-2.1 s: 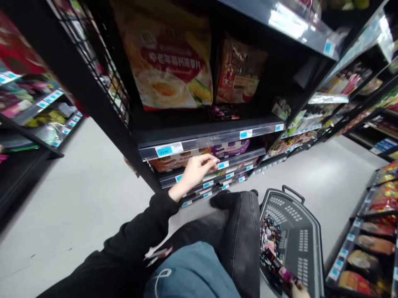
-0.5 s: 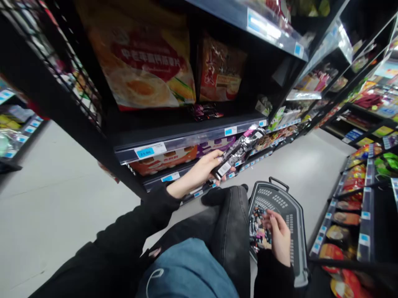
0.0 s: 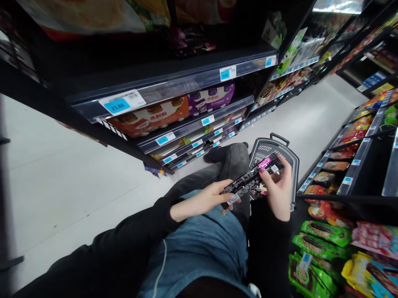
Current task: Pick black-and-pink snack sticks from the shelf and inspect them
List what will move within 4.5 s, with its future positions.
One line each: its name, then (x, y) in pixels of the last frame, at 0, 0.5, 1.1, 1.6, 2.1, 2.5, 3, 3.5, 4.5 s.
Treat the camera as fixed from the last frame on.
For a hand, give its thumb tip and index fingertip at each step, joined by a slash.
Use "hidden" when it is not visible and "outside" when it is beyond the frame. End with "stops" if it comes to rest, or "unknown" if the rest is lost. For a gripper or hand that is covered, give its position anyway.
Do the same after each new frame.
black-and-pink snack stick: (250, 180) (250, 183) (242, 180) (238, 183) (239, 181) (238, 179) (241, 180) (239, 173) (231, 179)
left hand: (241, 197)/(240, 194) (242, 203)/(241, 198) (240, 186)/(235, 191) (237, 186)/(236, 195) (240, 190)/(237, 192) (237, 187)/(236, 186) (235, 198)/(234, 191) (222, 179)/(225, 167) (196, 169)/(200, 168)
right hand: (261, 167)/(276, 155) (255, 174)/(267, 160) (250, 174)/(264, 161) (252, 171)/(264, 153) (252, 168)/(259, 163) (246, 172)/(258, 163) (254, 170)/(267, 168) (258, 173)/(268, 168) (274, 188)/(274, 189)

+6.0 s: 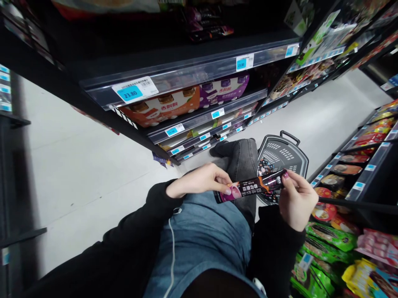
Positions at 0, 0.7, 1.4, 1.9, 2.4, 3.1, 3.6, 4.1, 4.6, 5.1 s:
black-and-pink snack stick: hidden hidden hidden hidden hidden hidden (209, 17) (245, 54) (264, 162) (254, 169)
left hand: (232, 194)/(232, 191) (233, 188)/(240, 187) (234, 183)/(239, 177) (244, 198)/(240, 195) (237, 198)/(240, 197) (210, 64)/(212, 67) (213, 38)/(208, 33) (237, 66)/(236, 72) (247, 171)/(252, 160) (246, 178)/(252, 166)
right hand: (281, 175)/(287, 171) (287, 187)/(286, 181) (269, 177)/(274, 174) (266, 176)/(271, 172) (286, 188)/(288, 181) unknown

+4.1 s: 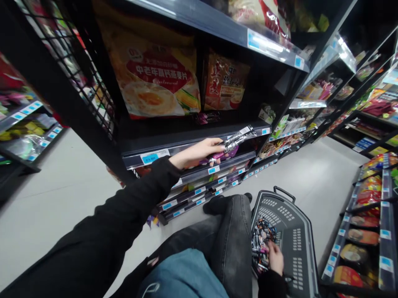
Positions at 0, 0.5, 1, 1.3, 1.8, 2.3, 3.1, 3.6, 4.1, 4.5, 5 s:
black-and-pink snack stick: (231, 142) (251, 220) (245, 230) (242, 228) (238, 235) (235, 244) (228, 269) (243, 263) (251, 258) (248, 254) (228, 231)
left hand: (226, 149)/(227, 150) (234, 230)/(241, 218) (237, 240)/(242, 226) (232, 231)/(236, 226) (236, 237)/(231, 231) (238, 239)/(233, 237) (245, 236)/(240, 234) (248, 259)/(239, 260) (233, 290)/(248, 270) (225, 275)/(245, 254) (234, 212)/(228, 203)
right hand: (268, 236)/(268, 242) (277, 227)/(282, 207) (260, 232)/(261, 231) (257, 232)/(259, 236) (248, 238)/(247, 243) (242, 244)/(243, 257) (242, 234)/(251, 254) (260, 229)/(263, 245) (268, 228)/(269, 233) (273, 233)/(275, 238) (235, 264)/(235, 254)

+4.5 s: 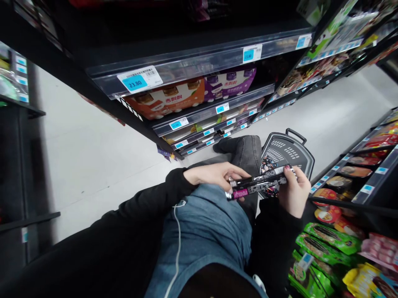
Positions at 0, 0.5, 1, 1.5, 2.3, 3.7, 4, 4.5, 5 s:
black-and-pink snack stick: (258, 183) (238, 165) (248, 171) (268, 173) (263, 172) (260, 175) (257, 175) (258, 180) (261, 174)
left hand: (237, 198)/(255, 183) (248, 148)/(240, 139) (254, 181)/(254, 171) (250, 200)/(256, 183) (239, 170)/(247, 160) (236, 162)/(237, 162) (235, 163)/(234, 164) (253, 191)/(248, 190) (253, 183)/(251, 183)
right hand: (286, 168)/(286, 172) (244, 189)/(244, 182) (257, 175)/(263, 170) (286, 169)/(286, 172) (300, 183)/(304, 184) (290, 180)/(299, 177) (289, 179)/(296, 175) (280, 162)/(282, 154) (283, 154)/(284, 151)

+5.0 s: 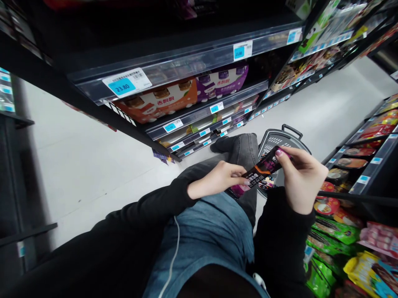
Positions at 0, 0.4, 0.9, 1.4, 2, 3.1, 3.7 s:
black-and-pink snack stick: (257, 173) (261, 172) (265, 173) (274, 180) (260, 167) (246, 182) (257, 187)
left hand: (250, 183)/(248, 182) (249, 192)/(248, 185) (250, 186)/(245, 187) (251, 197)/(252, 193) (243, 172)/(245, 159) (242, 192)/(241, 184) (233, 182)/(237, 179)
right hand: (277, 152)/(279, 149) (282, 151)/(283, 148) (292, 152)/(295, 149) (316, 174)/(310, 168) (283, 169)/(295, 158) (248, 181)/(255, 169) (286, 191)/(286, 187)

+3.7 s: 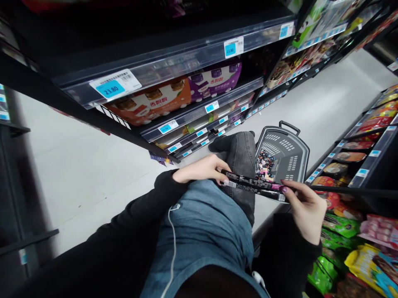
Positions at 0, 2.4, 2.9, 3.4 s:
black-and-pink snack stick: hidden outside outside (244, 73)
left hand: (228, 182)/(233, 178) (186, 21)/(180, 2) outside/(180, 4) (231, 81)/(224, 93)

